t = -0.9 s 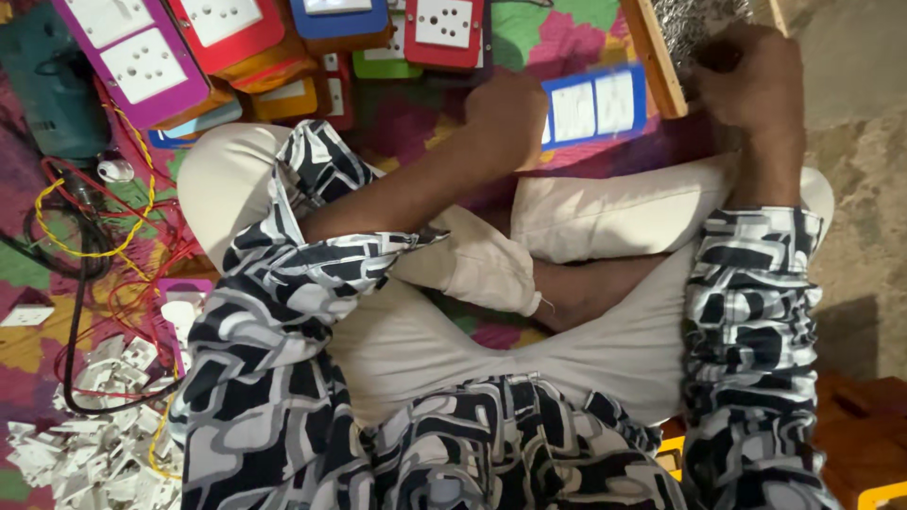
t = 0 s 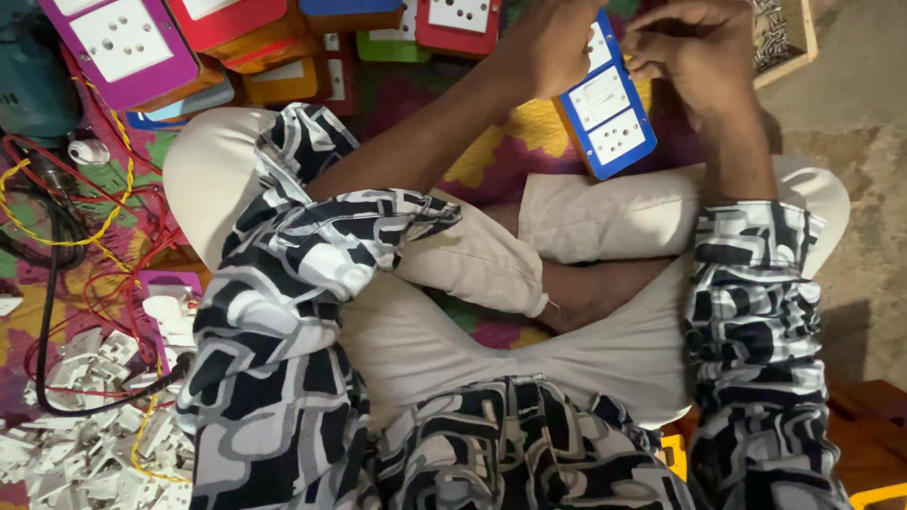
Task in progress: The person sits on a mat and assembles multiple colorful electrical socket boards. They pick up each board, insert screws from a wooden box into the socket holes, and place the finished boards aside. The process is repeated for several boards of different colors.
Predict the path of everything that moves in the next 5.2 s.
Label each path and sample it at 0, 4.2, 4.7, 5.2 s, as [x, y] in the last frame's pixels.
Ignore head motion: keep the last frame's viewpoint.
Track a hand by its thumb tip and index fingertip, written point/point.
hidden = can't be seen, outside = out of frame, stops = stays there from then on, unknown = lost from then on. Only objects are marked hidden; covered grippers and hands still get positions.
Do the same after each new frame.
left hand: [581, 44]/[596, 13] [572, 106]/[580, 48] unknown

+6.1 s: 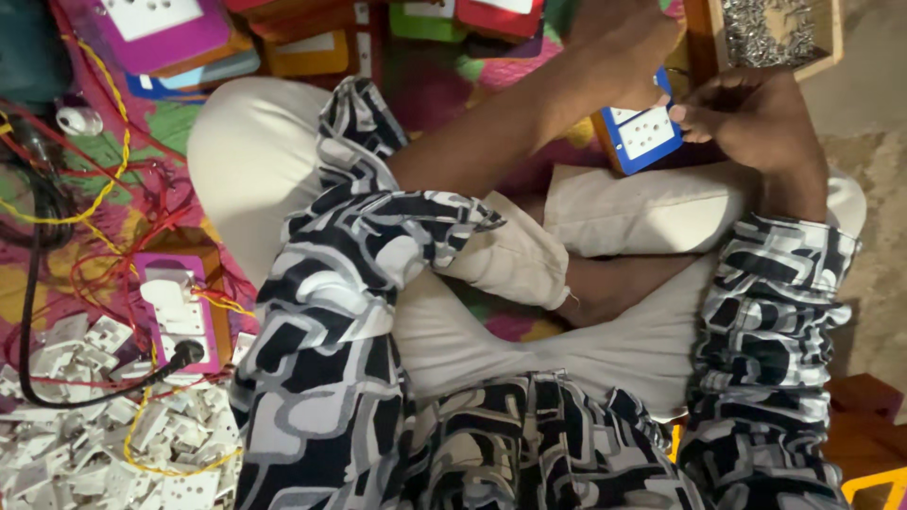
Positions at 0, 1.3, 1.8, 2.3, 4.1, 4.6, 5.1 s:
blue socket board: [628, 102] [650, 58] [493, 19] outside outside stops
left hand: [649, 99]/[649, 53] [620, 94]/[666, 37] unknown
right hand: [678, 112]/[688, 110] outside/[795, 20] outside/[753, 22] [734, 11]/[708, 24] [712, 38]/[719, 26] [706, 40]/[718, 33] outside/[730, 4]

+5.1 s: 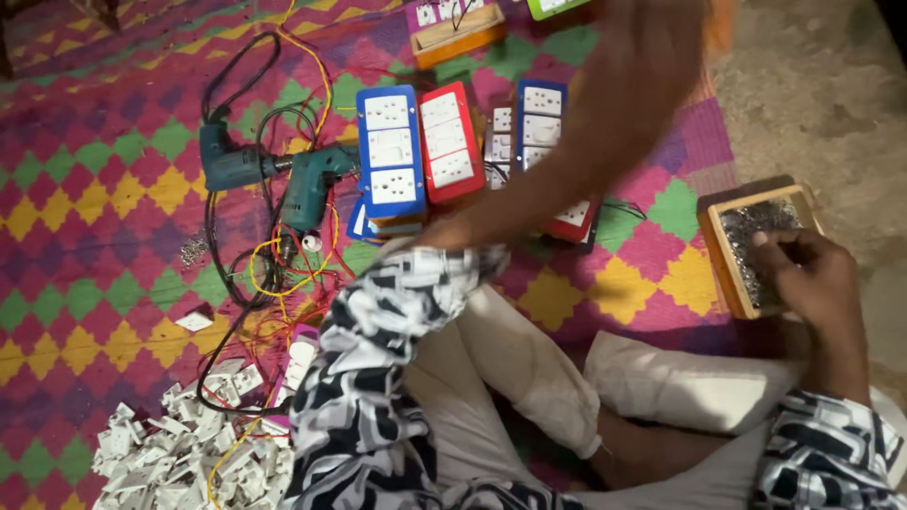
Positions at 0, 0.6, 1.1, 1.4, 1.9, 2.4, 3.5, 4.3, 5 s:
reddish-brown socket board: [713, 25] [708, 265] [659, 279] [653, 283] [654, 292] [661, 292] [655, 303] [650, 312] [633, 290]
left hand: [675, 44]/outside [633, 312]/[670, 294] [643, 324]/[646, 253] [646, 324]/[619, 266] [671, 333]/[637, 251] [641, 336]/[665, 255] [648, 343]/[709, 266] [627, 342]/[691, 281] [625, 306]/[664, 261]
right hand: [761, 243]/[762, 250] [800, 250]/[768, 254] [692, 248]/[692, 239] [709, 255]/[718, 257] [670, 322]/[675, 322] [706, 334]/[707, 337] [742, 308]/[747, 301] [689, 325]/[693, 322] [708, 321]/[710, 318]

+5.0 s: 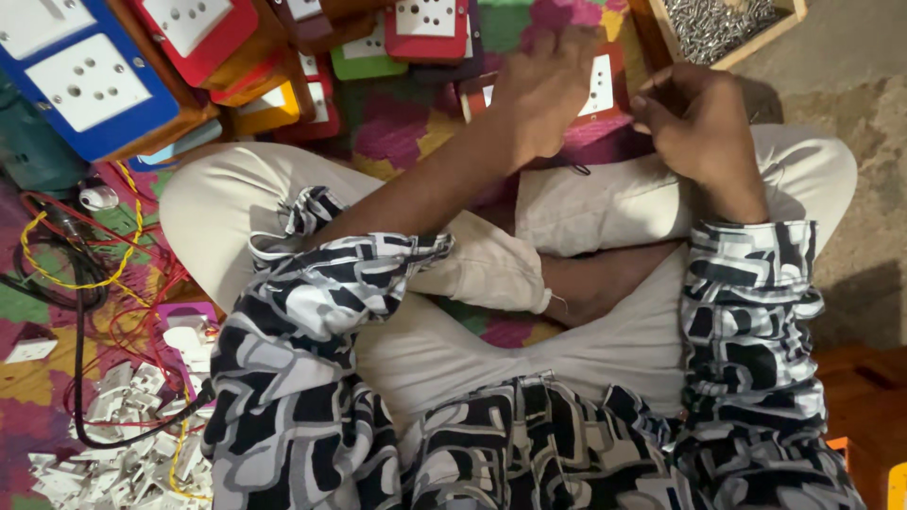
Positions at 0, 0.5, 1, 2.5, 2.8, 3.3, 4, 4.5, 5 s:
reddish-brown socket board: [546, 91] [547, 92] [587, 105] [588, 115] [579, 112] [567, 112] [594, 106] [585, 106] [579, 107]
left hand: [540, 115]/[574, 37] [532, 127]/[558, 69] [576, 146]/[610, 76] [614, 136]/[618, 69] [611, 140]/[614, 55] [539, 113]/[534, 80] [588, 158]/[580, 80] [601, 142]/[602, 54] [578, 137]/[598, 70]
right hand: [636, 103]/[638, 98] [634, 98]/[636, 95] [670, 97]/[668, 97] [656, 117]/[661, 117] [653, 116]/[658, 108] [628, 126]/[633, 120] [640, 127]/[650, 118] [632, 127]/[643, 120] [624, 138]/[656, 116]

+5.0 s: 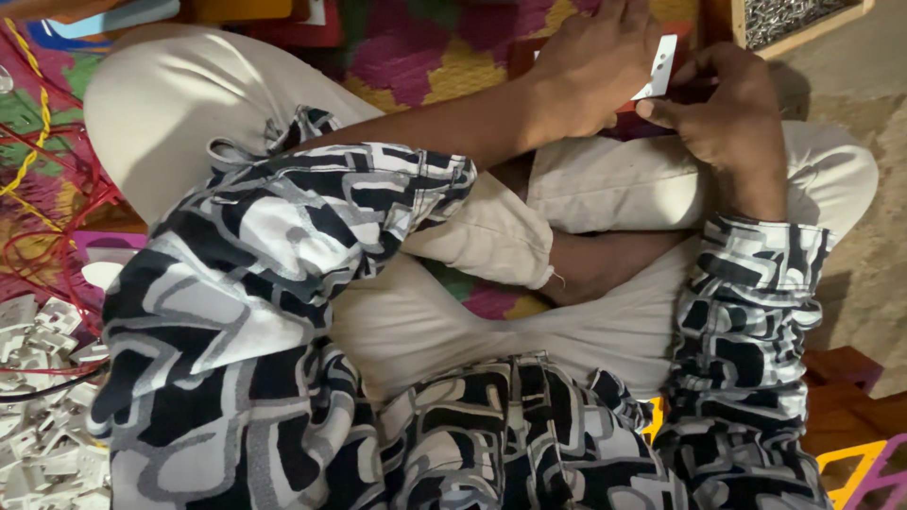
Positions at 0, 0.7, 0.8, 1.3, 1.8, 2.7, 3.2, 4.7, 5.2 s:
reddish-brown socket board: [602, 68] [617, 65] [599, 57] [596, 57] [601, 55] [614, 58] [614, 48] [618, 53] [620, 54]
left hand: [595, 102]/[636, 28] [603, 99]/[665, 48] [602, 79]/[647, 55] [595, 47]/[607, 15] [615, 24]/[615, 15] [585, 66]/[605, 14] [607, 55]/[617, 0] [639, 28]/[634, 4] outside
right hand: [641, 112]/[680, 94] [795, 22]/outside [772, 35]/[789, 10] [803, 21]/[788, 2] [751, 34]/[738, 32] [671, 68]/[679, 64] [668, 75]/[677, 63] [678, 69]/[687, 83] [781, 38]/[777, 14]

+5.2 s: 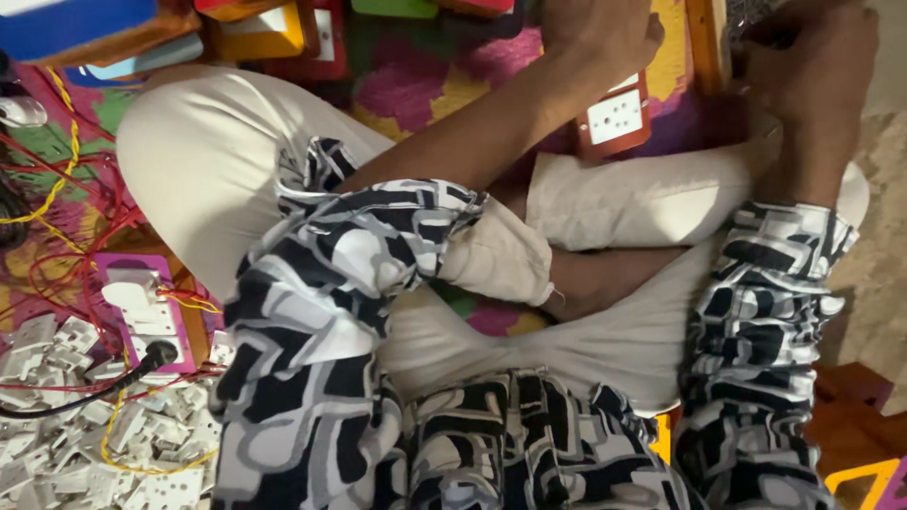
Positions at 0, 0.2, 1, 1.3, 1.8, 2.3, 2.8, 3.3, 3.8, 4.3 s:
reddish-brown socket board: [612, 78] [594, 75] [598, 62] [601, 58] [604, 57] [589, 50] [577, 53] [598, 58] [608, 57] [606, 57]
left hand: [654, 26]/[634, 13] [636, 58]/[657, 11] [617, 66]/outside [621, 65]/outside [623, 67]/outside [637, 68]/outside [598, 84]/outside [599, 83]/[656, 10] [609, 81]/[659, 30] [608, 63]/[659, 28]
right hand: [764, 60]/[759, 39] [765, 54]/[760, 39] [666, 46]/[668, 34] [654, 44]/[653, 42] [649, 47]/[651, 46] [649, 39]/[661, 50] [722, 36]/[729, 26] [703, 50]/[698, 42] [687, 40]/[682, 38] [680, 49]/[688, 42]

